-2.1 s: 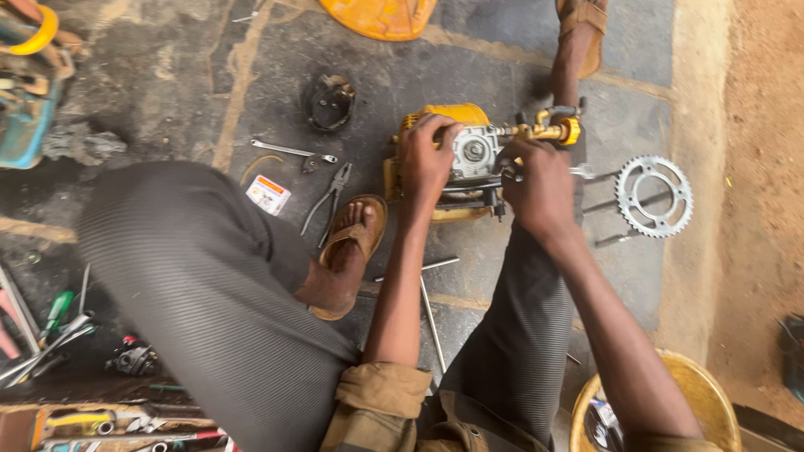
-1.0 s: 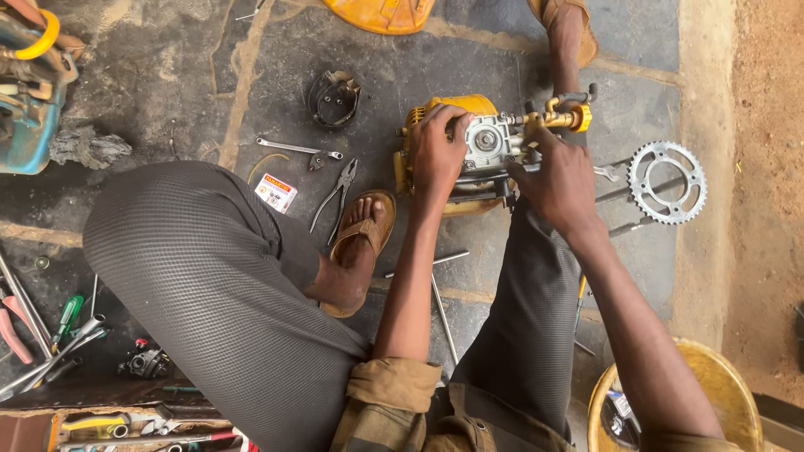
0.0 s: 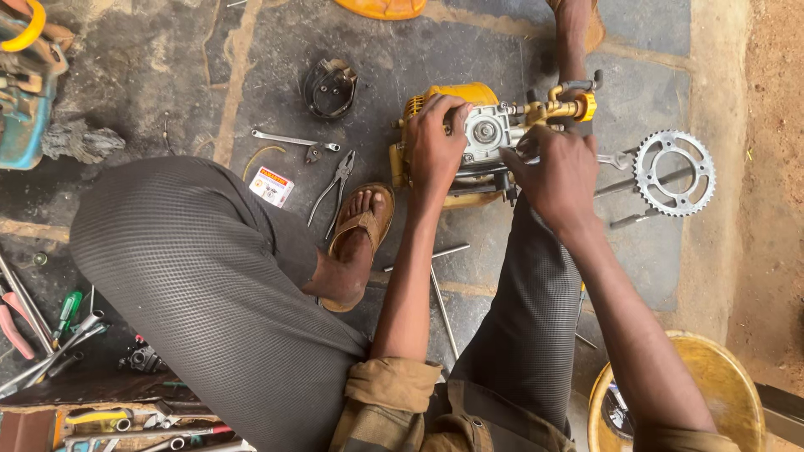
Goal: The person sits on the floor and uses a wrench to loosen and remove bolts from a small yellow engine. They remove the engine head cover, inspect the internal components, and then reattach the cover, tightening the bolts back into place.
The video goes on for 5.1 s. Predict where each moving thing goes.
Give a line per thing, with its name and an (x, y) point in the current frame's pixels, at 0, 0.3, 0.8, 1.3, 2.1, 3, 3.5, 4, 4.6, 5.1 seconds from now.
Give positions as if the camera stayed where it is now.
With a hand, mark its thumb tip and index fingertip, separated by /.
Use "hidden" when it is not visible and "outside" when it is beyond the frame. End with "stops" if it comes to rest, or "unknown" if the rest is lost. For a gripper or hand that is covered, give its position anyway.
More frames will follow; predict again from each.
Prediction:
yellow engine with brass pump: (476, 142) (477, 143) (479, 141) (477, 137) (477, 145) (468, 162) (468, 162) (466, 169) (483, 159) (479, 163)
silver combination wrench: (572, 158) (565, 161) (567, 156) (570, 159) (563, 168) (566, 165) (573, 160) (612, 157) (639, 128) (634, 93)
left hand: (467, 107)/(462, 107) (467, 110)/(462, 109) (468, 108)/(464, 107) (469, 109)/(470, 101) (510, 121)/(513, 110) (519, 132)/(513, 104) (518, 127)/(518, 117) (511, 136)/(514, 127) (528, 130)/(521, 124) (528, 137)/(518, 133)
right hand: (508, 155)/(527, 147) (508, 157)/(529, 146) (514, 153)/(523, 143) (505, 162)/(520, 138) (507, 160)/(521, 152) (520, 176)/(515, 150) (518, 174)/(518, 159) (581, 202)/(560, 203) (570, 157)/(568, 130) (560, 113)/(567, 94)

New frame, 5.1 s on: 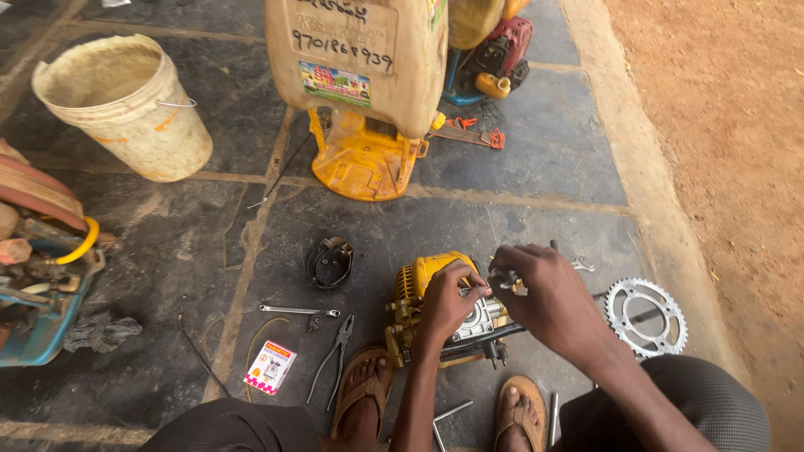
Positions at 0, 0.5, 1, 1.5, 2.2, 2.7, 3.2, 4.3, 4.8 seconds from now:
silver combination wrench: (548, 272) (542, 272) (538, 270) (533, 269) (518, 272) (523, 270) (547, 291) hidden hidden
small steel bolt: hidden hidden hidden (487, 298) (401, 267) (319, 318) (334, 263) hidden hidden
left hand: (489, 289)/(480, 285) (489, 297)/(476, 289) (496, 303)/(481, 294) (493, 289)/(493, 282) (393, 260)/(409, 259) (318, 326)/(317, 315) (334, 267)/(332, 253) (430, 289)/(436, 292) (425, 306)/(448, 287)
right hand: (499, 288)/(500, 274) (495, 283)/(496, 272) (495, 282)/(495, 269) (489, 280)/(490, 270) (481, 282)/(470, 260) (492, 296)/(482, 265) (512, 323)/(503, 295) (500, 231)/(497, 231) (491, 233)/(497, 239)

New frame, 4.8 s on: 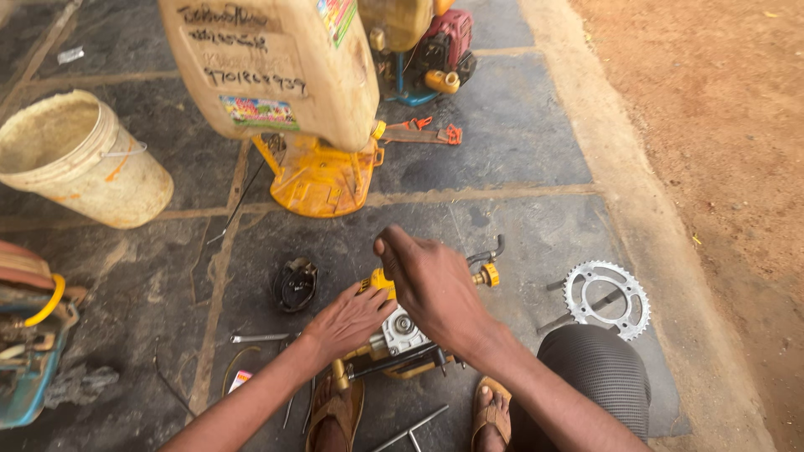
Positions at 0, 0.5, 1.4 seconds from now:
yellow engine with brass pump: (400, 321) (390, 321) (397, 304)
left hand: (371, 318)/(393, 296) (360, 319)/(382, 300) (346, 332)/(369, 311)
right hand: (381, 248)/(394, 252) (379, 241)/(392, 247) (378, 285)/(385, 278)

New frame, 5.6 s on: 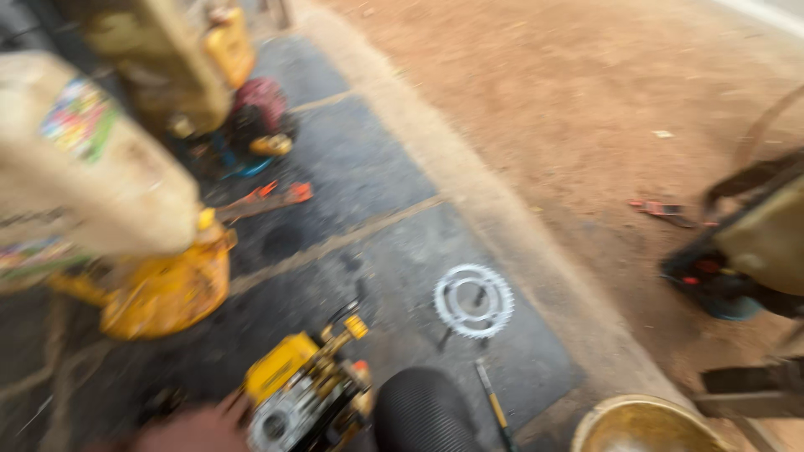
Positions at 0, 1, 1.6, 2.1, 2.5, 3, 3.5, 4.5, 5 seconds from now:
yellow engine with brass pump: (301, 395) (278, 429) (287, 420) (284, 421) (282, 422) (282, 421) (287, 424) (286, 408) (289, 415)
silver combination wrench: hidden hidden hidden hidden hidden hidden (287, 410) outside outside
left hand: outside/(221, 435) (244, 449)/(247, 437) (269, 427)/(265, 407) (249, 444)/(259, 421) (262, 439)/(259, 417) (251, 446)/(252, 426) (244, 434)/outside outside outside
right hand: (203, 426)/(197, 408) (173, 419)/(197, 410) (198, 395)/(215, 390) (224, 383)/(237, 376) (229, 382)/(239, 376) (247, 377)/(250, 372) (262, 363)/(276, 369) outside outside

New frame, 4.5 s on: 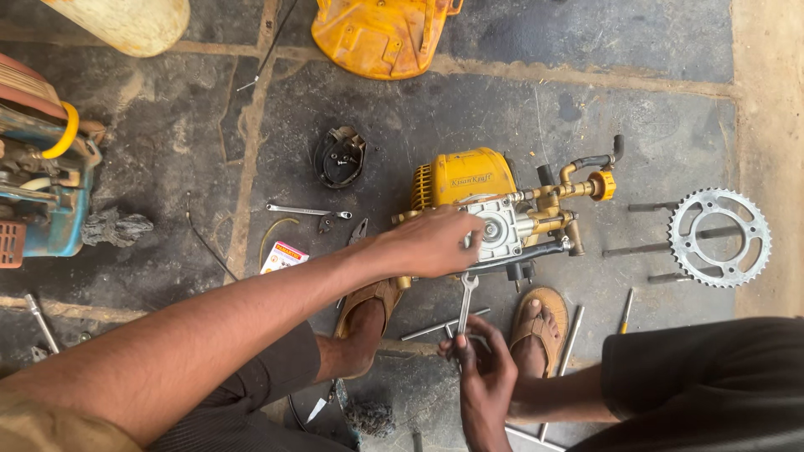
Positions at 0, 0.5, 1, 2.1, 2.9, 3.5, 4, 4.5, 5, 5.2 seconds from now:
silver combination wrench: (465, 309) (466, 305) (492, 304) (517, 237) (475, 286) (516, 262) (512, 220) (552, 189) stops
left hand: (468, 257)/(463, 254) (443, 259)/(454, 256) (443, 248)/(457, 252) (437, 259)/(449, 213) (449, 246)/(445, 211) (457, 236)/(482, 238) (465, 260)/(478, 241) (469, 255)/(488, 251) (469, 263)/(471, 248) (469, 259)/(459, 249)
right hand: (460, 342)/(466, 321) (458, 330)/(466, 310) (502, 328)/(517, 318) (499, 200)/(508, 174) (483, 335)/(444, 319) (569, 296)/(512, 277) (516, 222)/(505, 209) (565, 193)/(563, 172) (549, 193)/(552, 180) (543, 195)/(546, 180)

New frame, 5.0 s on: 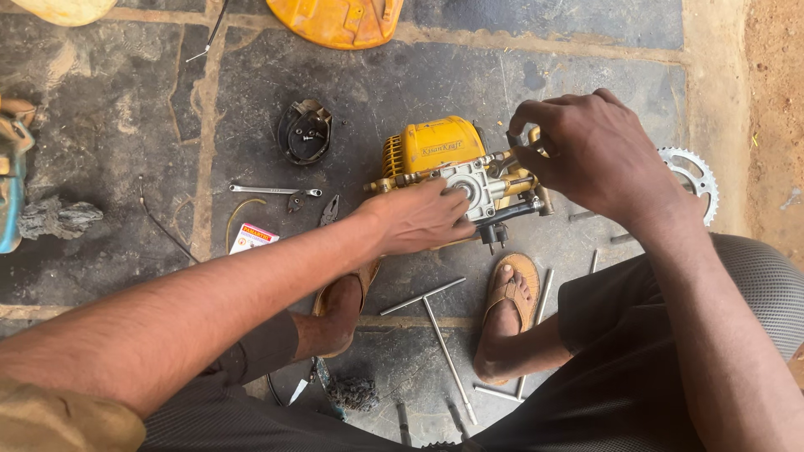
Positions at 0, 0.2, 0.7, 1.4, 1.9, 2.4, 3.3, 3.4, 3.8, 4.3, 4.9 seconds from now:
silver combination wrench: (525, 142) (522, 141) (520, 142) (519, 144) (517, 146) hidden hidden hidden hidden (530, 88) (493, 105)
left hand: (442, 227)/(443, 212) (442, 224)/(431, 214) (443, 225)/(423, 213) (441, 230)/(435, 216) (438, 227)/(433, 212) (442, 233)/(418, 214) (442, 221)/(447, 206) (434, 230)/(434, 209) (444, 238)/(442, 207) (445, 239)/(437, 215) (435, 242)/(439, 217)
right hand: (519, 149)/(521, 136) (514, 150)/(516, 136) (507, 154)/(507, 135) (506, 158)/(506, 139) (504, 161)/(504, 142) (506, 161)/(505, 143) (505, 165)/(501, 143) (503, 165)/(501, 141) (502, 166)/(500, 142) (519, 106)/(518, 91) (498, 120)/(506, 123)

